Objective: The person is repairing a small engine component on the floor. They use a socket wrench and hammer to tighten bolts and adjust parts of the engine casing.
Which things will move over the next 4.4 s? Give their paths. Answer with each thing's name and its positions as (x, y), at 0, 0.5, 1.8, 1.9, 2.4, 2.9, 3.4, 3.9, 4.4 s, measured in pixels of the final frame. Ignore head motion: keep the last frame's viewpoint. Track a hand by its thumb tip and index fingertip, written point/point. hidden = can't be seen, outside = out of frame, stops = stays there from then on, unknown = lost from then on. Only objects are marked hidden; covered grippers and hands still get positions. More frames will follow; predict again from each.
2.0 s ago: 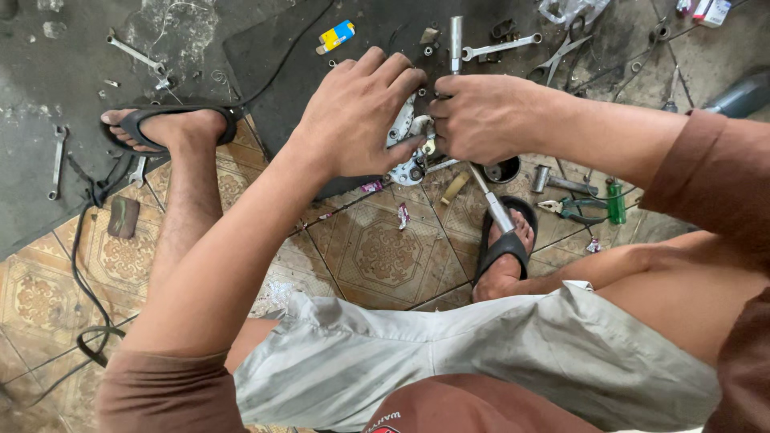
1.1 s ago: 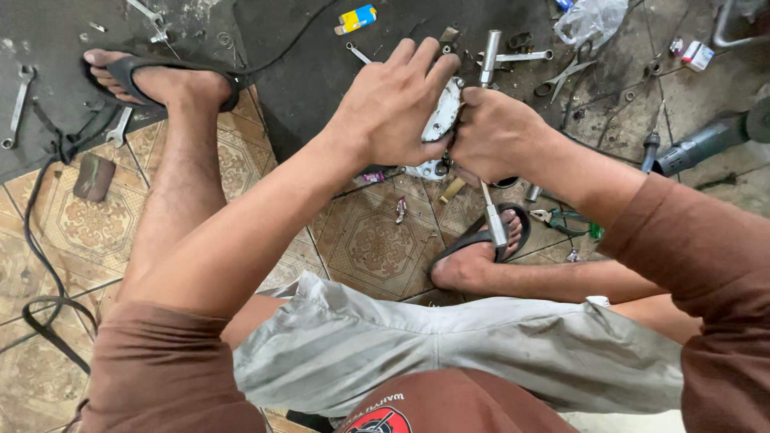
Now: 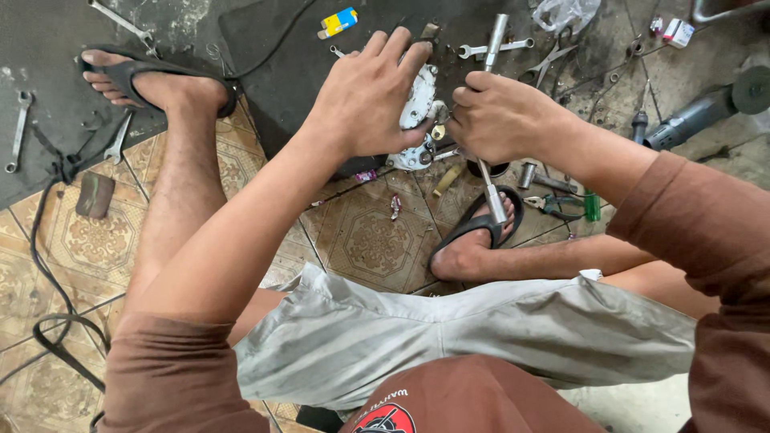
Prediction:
Y-shaped socket wrench: (474, 135) (479, 139) (459, 129) (458, 129) (461, 125) (594, 104) (536, 192) stops
white starter motor casing: (415, 106) (414, 116) (416, 98) (418, 98) (421, 89) (394, 81) stops
left hand: (425, 126)/(420, 45) (393, 144)/(437, 72) (418, 116)/(412, 46) (420, 116)/(411, 44) (424, 107)/(417, 27) (415, 101)/(377, 28) (352, 147)/(347, 140) (382, 154)/(380, 150) (412, 155)/(401, 142)
right hand: (466, 137)/(476, 125) (463, 141)/(469, 130) (456, 146)/(468, 134) (458, 144)/(468, 132) (455, 123)/(470, 123) (593, 128)/(609, 116) (522, 173)/(527, 164) (428, 121)/(433, 100) (433, 118)/(437, 125)

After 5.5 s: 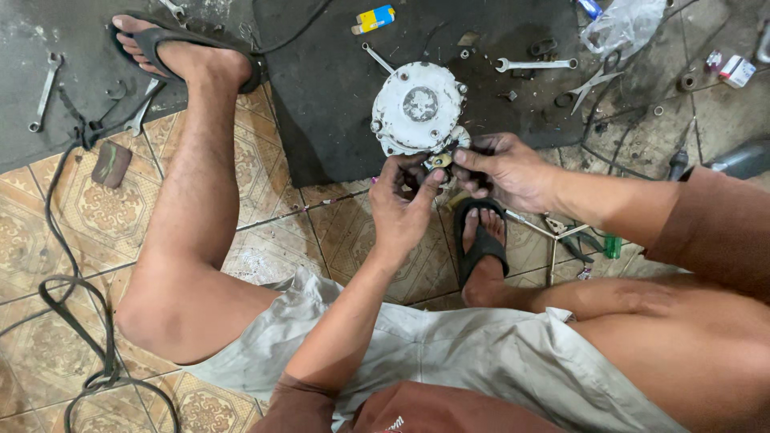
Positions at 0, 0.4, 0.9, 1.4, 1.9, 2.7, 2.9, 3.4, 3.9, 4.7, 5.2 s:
small steel nut: (464, 54) (464, 54) (464, 54) (464, 54) (464, 54) (464, 54) (464, 54) (464, 54) (464, 54) (473, 56) (517, 73)
left hand: (438, 171)/(422, 162) (436, 170)/(425, 163) (438, 168)/(426, 162) (439, 168)/(429, 162) (438, 172)/(430, 162) (431, 171)/(423, 168) (433, 176)/(422, 175) (431, 170)/(418, 170) (426, 164)/(419, 161) (393, 167)/(388, 174) (408, 171)/(397, 164)
right hand: (457, 154)/(455, 161) (455, 158)/(453, 162) (451, 159)/(456, 166) (456, 159)/(469, 144) (452, 157)/(472, 165) (447, 164)/(473, 183) (446, 169)/(480, 169) (457, 163)/(470, 147) (504, 114)/(498, 90) (463, 48)/(459, 27) (514, 82)/(518, 49)

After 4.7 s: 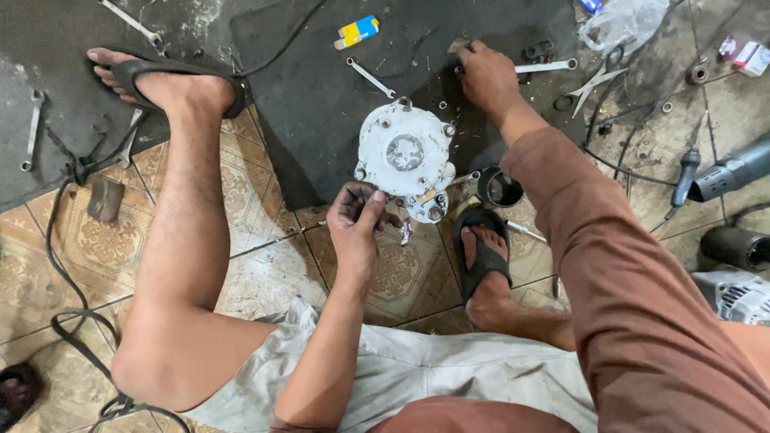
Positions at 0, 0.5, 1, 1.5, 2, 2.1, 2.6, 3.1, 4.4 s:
small steel nut: (458, 70) (504, 91) (430, 188) (428, 185) (424, 186) (424, 186) (426, 186) (426, 186) (427, 200)
left hand: (381, 194)/(377, 201) (395, 203)/(383, 195) (436, 213)/(420, 184) (427, 200)/(417, 183) (422, 198)/(415, 183) (423, 199)/(416, 184) (425, 197)/(416, 183) (424, 196)/(418, 183) (428, 208)/(416, 199)
right hand: (447, 62)/(442, 40) (503, 99)/(505, 63) (435, 190)/(440, 170) (446, 183)/(446, 174) (446, 202)/(439, 186) (448, 205)/(438, 187) (449, 201)/(440, 183) (445, 204)/(439, 188) (562, 220)/(571, 209)

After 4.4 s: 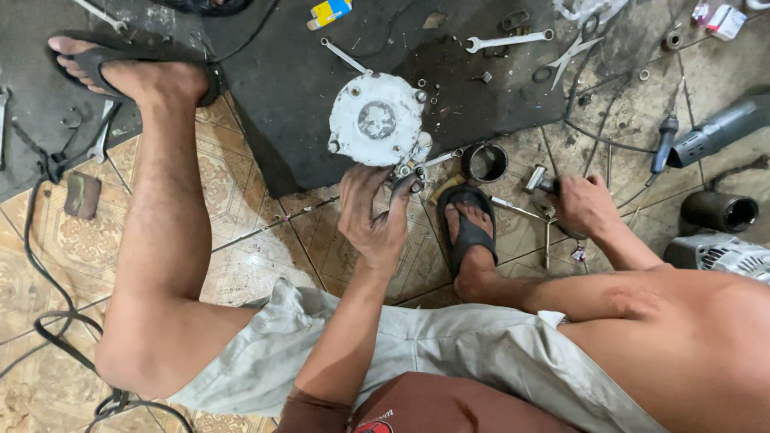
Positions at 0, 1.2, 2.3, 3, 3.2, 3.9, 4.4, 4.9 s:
small metal hammer: (547, 184) (528, 183) (411, 169) (418, 168) (416, 168) (427, 162) (480, 130) (505, 112)
right hand: (543, 191)/(552, 181) (528, 194)/(536, 176) (475, 181)/(392, 161) (480, 177)/(403, 163) (477, 173)/(405, 159) (488, 175)/(415, 146) (533, 132)/(473, 110) (542, 119)/(506, 92)

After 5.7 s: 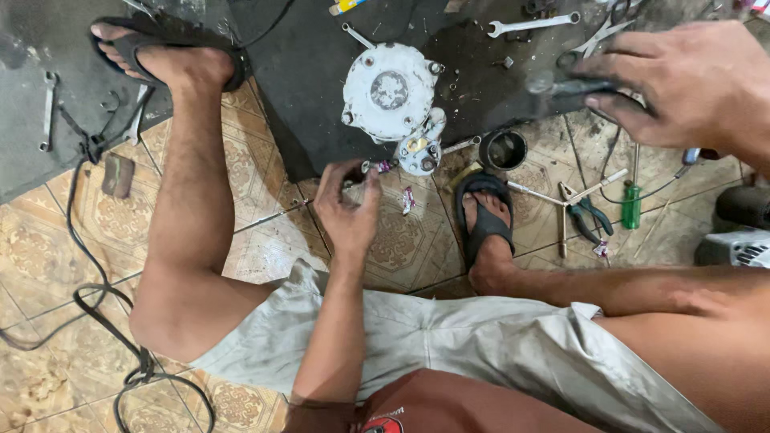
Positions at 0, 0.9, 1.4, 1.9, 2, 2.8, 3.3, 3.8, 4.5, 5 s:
Y-shaped socket wrench: (564, 203) (580, 197) (660, 133) (500, 109) (493, 116) (606, 71) (572, 115) (497, 124) (466, 137) (472, 130)
small metal hammer: (571, 87) (591, 166) stops
white starter motor casing: (392, 97) (367, 119) (397, 96) (419, 97) (422, 94) (421, 93) (422, 92) (425, 85) (422, 93) (426, 97)
left hand: (374, 174)/(364, 164) (441, 188)/(428, 166) (359, 146)/(341, 115) (438, 43)/(414, 38) (436, 40)/(413, 35) (438, 45)/(415, 34) (437, 46)/(416, 39) (447, 60)/(419, 28) (427, 139)/(430, 25) (418, 127)/(436, 38)
right hand: (592, 105)/(586, 69) (558, 203)/(560, 192) (644, 145)/(661, 150) (490, 111)/(495, 99) (486, 120)/(485, 109) (598, 0)/(613, 58) (533, 67)/(546, 99) (475, 113)/(486, 117) (476, 146)/(487, 105) (492, 153)/(501, 87)

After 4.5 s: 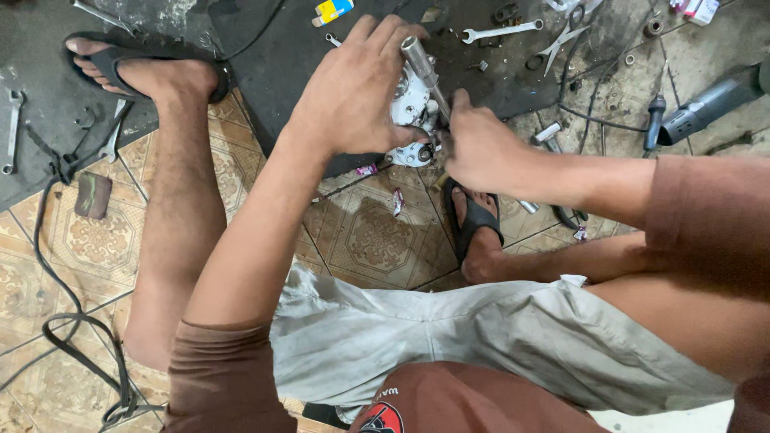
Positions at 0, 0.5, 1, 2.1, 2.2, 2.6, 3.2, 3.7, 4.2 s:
Y-shaped socket wrench: (455, 132) (466, 126) (456, 140) (489, 144) (466, 137) (456, 135) (478, 132) (473, 141) (436, 185)
white starter motor casing: (409, 96) (413, 100) (408, 91) (386, 87) stops
left hand: (416, 138)/(415, 34) (407, 128)/(421, 45) (407, 134)/(426, 33) (452, 143)/(455, 128) (459, 145)/(462, 126) (460, 143)/(459, 128) (462, 132)/(458, 118) (472, 149)/(472, 130) (362, 189)/(358, 169)
right hand: (458, 146)/(465, 108) (473, 151)/(477, 91) (460, 149)/(455, 144) (546, 171)/(548, 159) (544, 140)/(548, 132) (523, 137)/(518, 131) (516, 159)/(519, 148) (499, 146)/(491, 110) (440, 210)/(415, 169)

